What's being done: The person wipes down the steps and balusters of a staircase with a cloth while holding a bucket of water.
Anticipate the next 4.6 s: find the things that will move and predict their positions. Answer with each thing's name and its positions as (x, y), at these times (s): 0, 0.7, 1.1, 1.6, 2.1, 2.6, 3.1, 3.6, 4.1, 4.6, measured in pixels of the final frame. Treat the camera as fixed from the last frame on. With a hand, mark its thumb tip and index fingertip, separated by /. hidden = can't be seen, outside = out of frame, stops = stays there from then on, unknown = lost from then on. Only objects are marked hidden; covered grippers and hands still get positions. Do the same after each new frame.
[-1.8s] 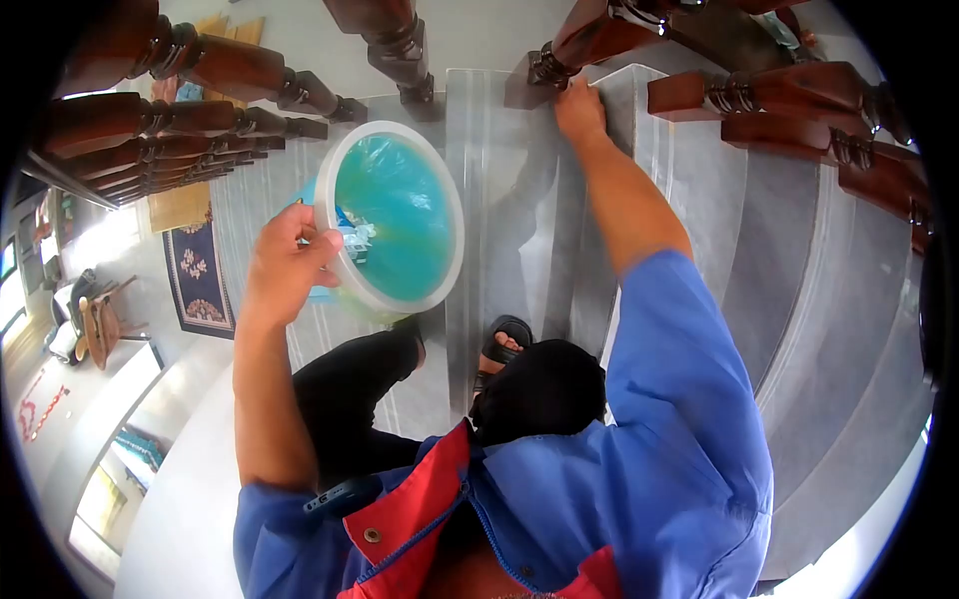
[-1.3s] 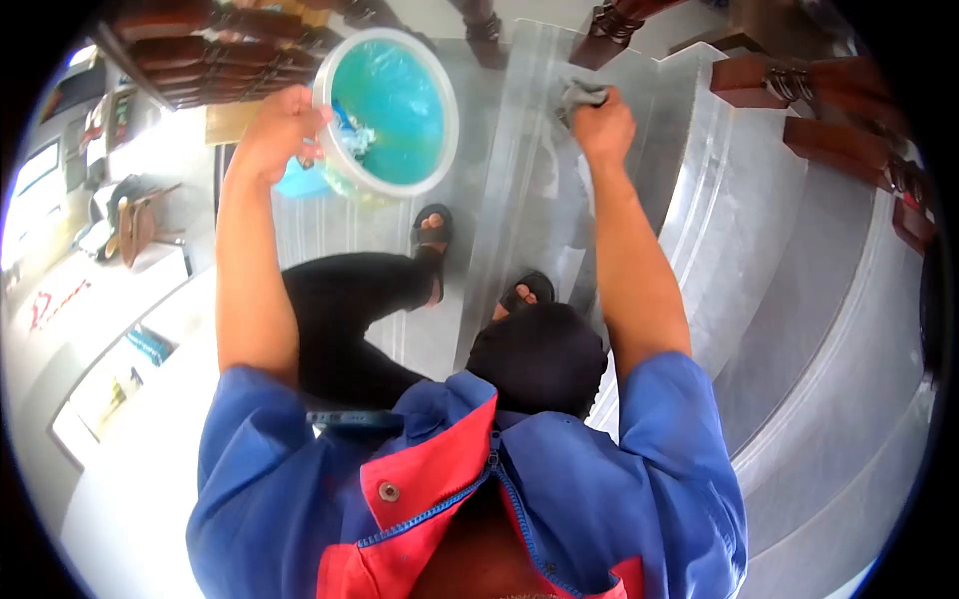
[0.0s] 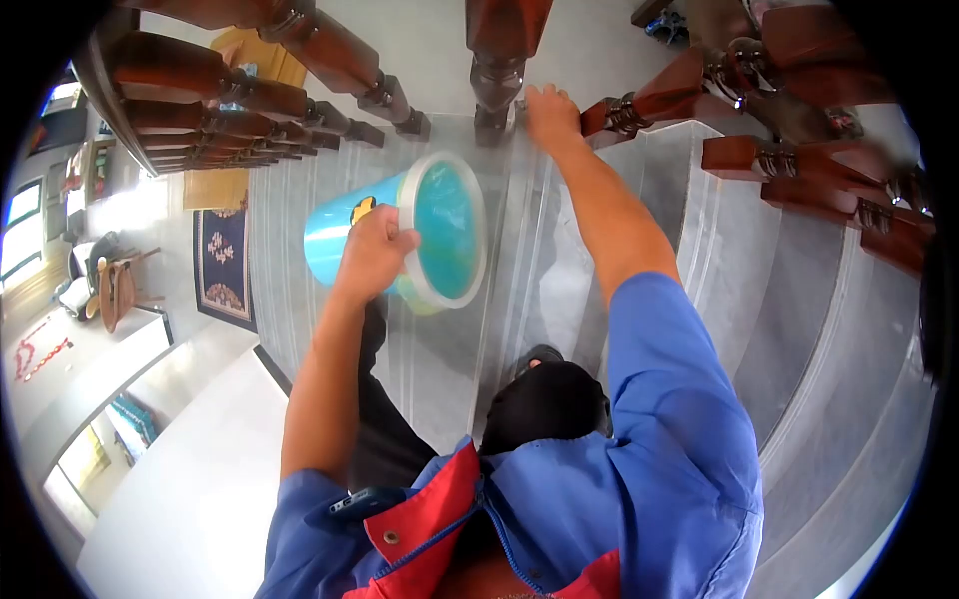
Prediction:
light blue bucket with white rim: (405, 232) (424, 226) (427, 223) (428, 222) (424, 222) (422, 225) (429, 218) (430, 222) (430, 247) (432, 260)
grey cleaning cloth: (521, 112) (600, 163) (555, 196) (600, 192) (607, 178) (612, 166) (589, 170) (621, 194) (614, 175) (517, 288)
left hand: (413, 230)/(406, 225) (437, 226)/(427, 220) (440, 227)/(430, 219) (434, 230)/(426, 222) (434, 227)/(425, 219) (435, 223)/(424, 218) (441, 220)/(430, 213) (440, 229)/(429, 218) (438, 254)/(429, 246) (442, 276)/(433, 266)
right hand: (536, 105)/(534, 96) (608, 166)/(615, 154) (558, 209)/(558, 190) (616, 184)/(617, 172) (619, 158)/(617, 150) (613, 181)/(618, 171) (589, 172)/(595, 155) (625, 195)/(629, 183) (611, 181)/(612, 173) (527, 294)/(528, 276)

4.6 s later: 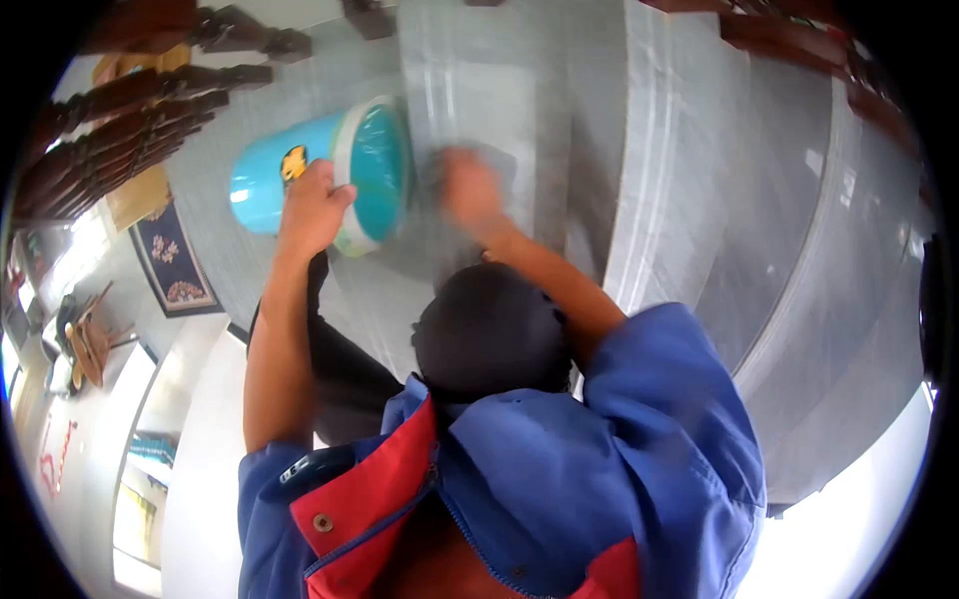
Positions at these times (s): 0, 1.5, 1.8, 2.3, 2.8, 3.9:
light blue bucket with white rim: (330, 172) (334, 209) (328, 205) (325, 193) (321, 172) (306, 168)
grey cleaning cloth: (441, 172) (483, 81) (474, 113) (374, 174) (430, 82) (523, 37)
left hand: (345, 185)/(334, 177) (345, 221)/(334, 214) (346, 212)/(334, 207) (339, 197)/(327, 193) (326, 174)/(318, 170) (309, 177)/(300, 175)
right hand: (453, 176)/(450, 157) (501, 84)/(499, 71) (490, 118)/(485, 107) (397, 174)/(387, 171) (441, 81)/(429, 68) (524, 43)/(528, 34)

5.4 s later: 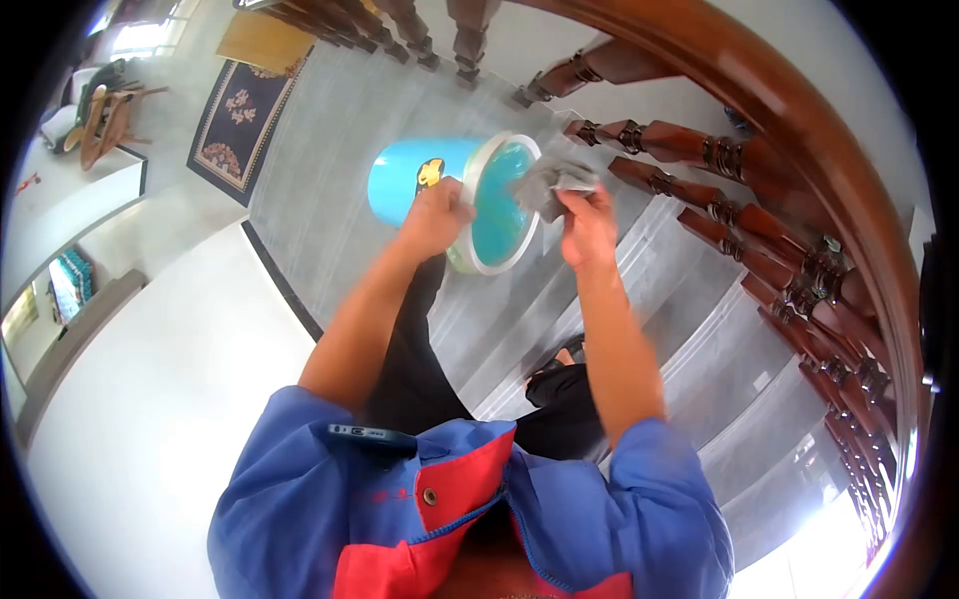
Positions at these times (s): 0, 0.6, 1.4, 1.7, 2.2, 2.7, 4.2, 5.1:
light blue bucket with white rim: (462, 195) (395, 170) (267, 141) (330, 111) (427, 109) (440, 130) (490, 151) (493, 152)
grey cleaning cloth: (550, 184) (454, 182) (509, 175) (519, 187) (534, 211) (525, 131) (565, 182) (598, 174)
left hand: (470, 205)/(464, 195) (363, 191)/(363, 185) (232, 161)/(235, 158) (301, 121)/(303, 117) (402, 107)/(404, 103) (438, 134)/(433, 130) (495, 149)/(492, 144) (499, 153)/(497, 145)
right hand: (561, 182)/(560, 161) (456, 179)/(468, 168) (514, 165)/(515, 152) (533, 184)/(537, 168) (540, 217)/(546, 198) (525, 139)/(532, 127) (563, 194)/(561, 181) (600, 178)/(608, 173)

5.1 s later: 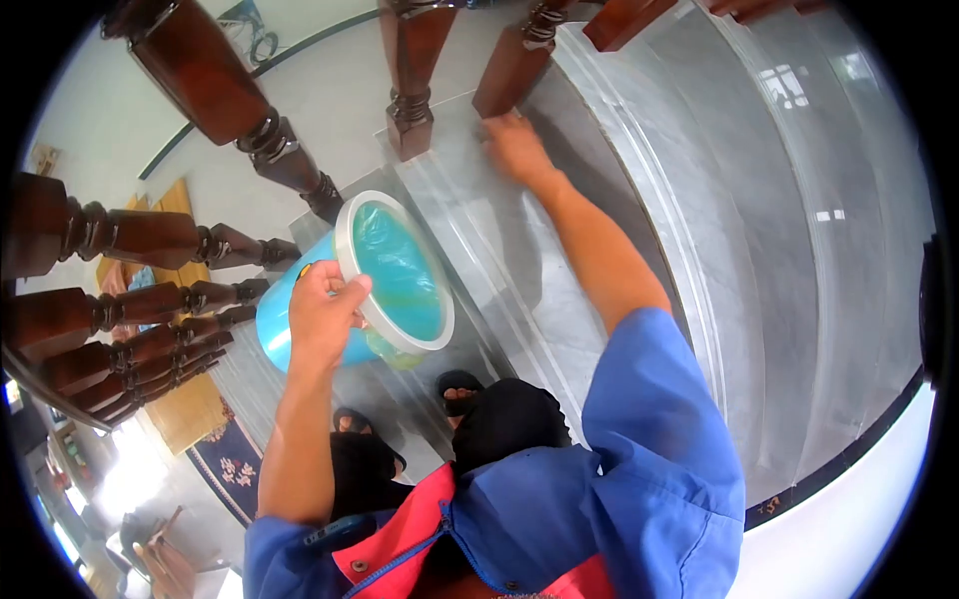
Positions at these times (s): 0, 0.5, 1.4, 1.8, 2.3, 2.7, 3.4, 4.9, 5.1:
light blue bucket with white rim: (364, 285) (369, 287) (380, 286) (373, 289) (381, 285) (381, 289) (398, 299) (403, 303) (399, 315)
grey cleaning cloth: (487, 135) (519, 116) (517, 252) (549, 200) (518, 222) (597, 250) (552, 312) (456, 289) (568, 259)
left hand: (368, 276)/(358, 271) (366, 278)/(358, 274) (377, 279)/(368, 275) (373, 280)/(363, 276) (378, 277)/(366, 273) (379, 282)/(368, 278) (385, 293)/(377, 288) (382, 305)/(374, 301) (390, 322)/(380, 316)
right hand: (496, 134)/(491, 120) (510, 139)/(501, 123) (518, 259)/(527, 240) (546, 200)/(556, 190) (532, 236)/(521, 225) (588, 271)/(590, 260) (558, 318)/(558, 298) (464, 296)/(450, 278) (558, 264)/(559, 245)

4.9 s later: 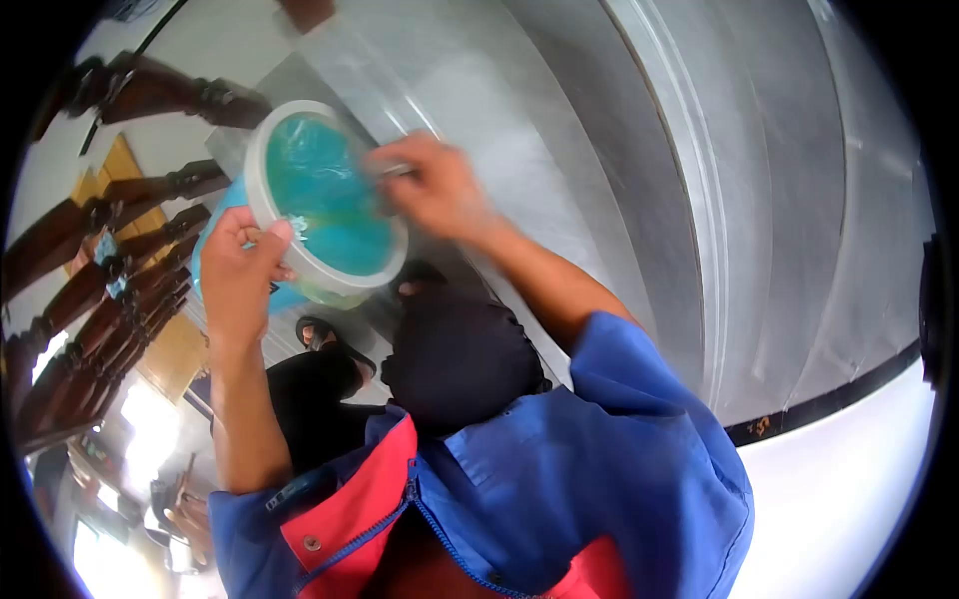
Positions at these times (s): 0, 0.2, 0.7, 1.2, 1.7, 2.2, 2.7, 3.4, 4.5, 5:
light blue bucket with white rim: (310, 207) (302, 226) (297, 233) (280, 250) (214, 290) (203, 309) (203, 317) (197, 308) (210, 287) (207, 279)
grey cleaning cloth: (384, 174) (539, 123) (524, 92) (430, 39) (276, 87) (242, 133) (216, 175) (272, 201) (309, 124) (366, 175)
left hand: (281, 218)/(276, 212) (289, 240)/(282, 231) (300, 231)/(291, 225) (295, 237)/(282, 234) (203, 299)/(203, 294) (198, 320)/(196, 318) (194, 319)/(194, 316) (205, 294)/(200, 299) (219, 276)/(213, 279) (221, 270)/(217, 271)
right hand: (395, 182)/(375, 161) (527, 129)/(527, 105) (514, 103)/(513, 75) (423, 50)/(417, 35) (282, 88)/(269, 81) (300, 92)/(298, 82) (226, 166)/(209, 167) (291, 209)/(271, 209) (316, 134)/(310, 119) (374, 180)/(364, 159)

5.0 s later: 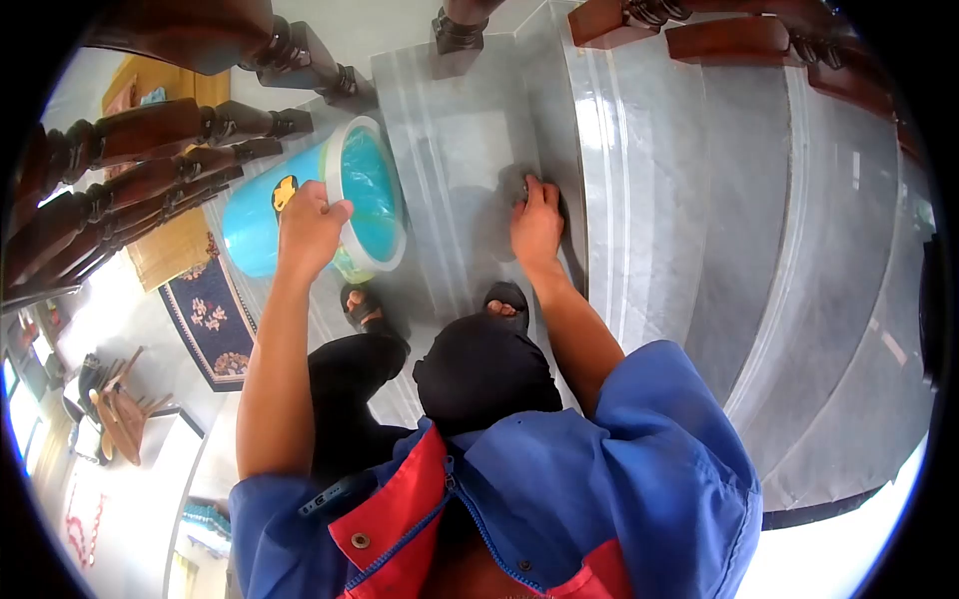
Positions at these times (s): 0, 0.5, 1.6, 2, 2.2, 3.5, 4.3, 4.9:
light blue bucket with white rim: (321, 202) (317, 206) (321, 220) (327, 239) (326, 246) (316, 236) (321, 260) (339, 263)
grey cleaning cloth: (523, 190) (462, 163) (413, 224) (425, 236) (481, 229) (445, 122) (433, 165) (432, 159)
left hand: (344, 202)/(336, 199) (340, 208)/(330, 204) (350, 220)/(338, 218) (355, 240)/(339, 239) (351, 249)/(335, 251) (340, 228)/(326, 225) (363, 240)/(339, 236) (371, 263)/(347, 259)
right hand: (526, 199)/(529, 176) (472, 178)/(469, 149) (428, 223)/(416, 204) (435, 250)/(429, 231) (482, 236)/(486, 216) (453, 128)/(447, 112) (443, 169)/(432, 155) (439, 165)/(435, 148)

